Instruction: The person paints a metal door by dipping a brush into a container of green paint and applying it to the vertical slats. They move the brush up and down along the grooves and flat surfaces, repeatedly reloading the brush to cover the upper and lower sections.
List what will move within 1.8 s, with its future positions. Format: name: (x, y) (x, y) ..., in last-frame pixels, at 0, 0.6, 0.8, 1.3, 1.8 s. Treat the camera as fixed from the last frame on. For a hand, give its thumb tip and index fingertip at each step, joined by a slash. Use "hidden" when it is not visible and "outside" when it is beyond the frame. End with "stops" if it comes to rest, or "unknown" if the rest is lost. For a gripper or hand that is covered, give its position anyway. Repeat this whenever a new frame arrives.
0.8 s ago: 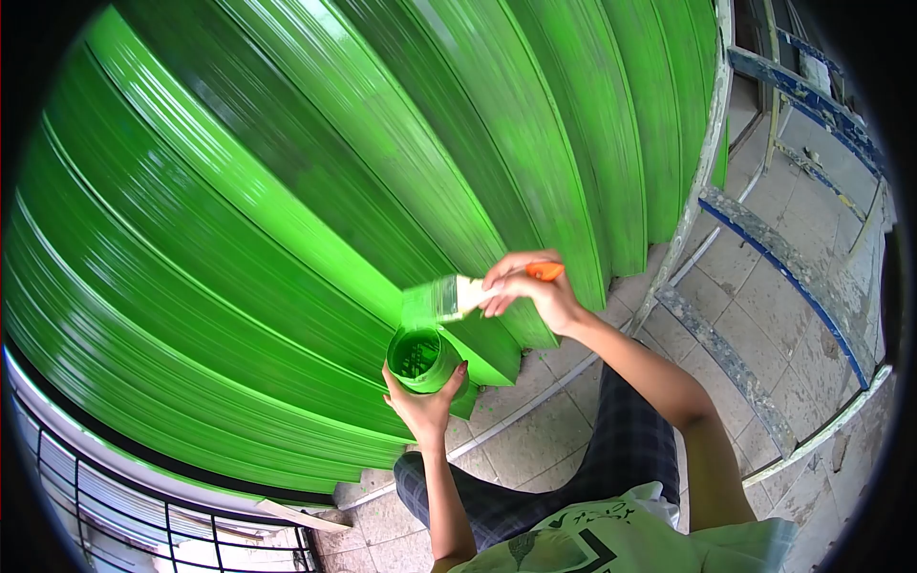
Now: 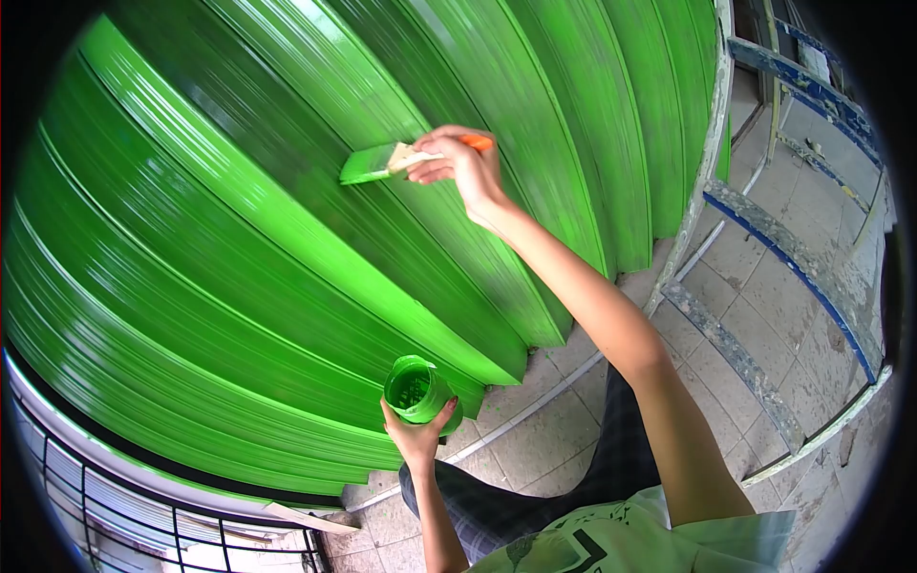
paintbrush with orange-tipped handle: (407, 158) (389, 148) (405, 173) (338, 85) (413, 191)
right hand: (432, 147)/(418, 154) (404, 137)/(397, 147) (426, 160)/(416, 169) (345, 66)/(340, 78) (412, 173)/(413, 183)

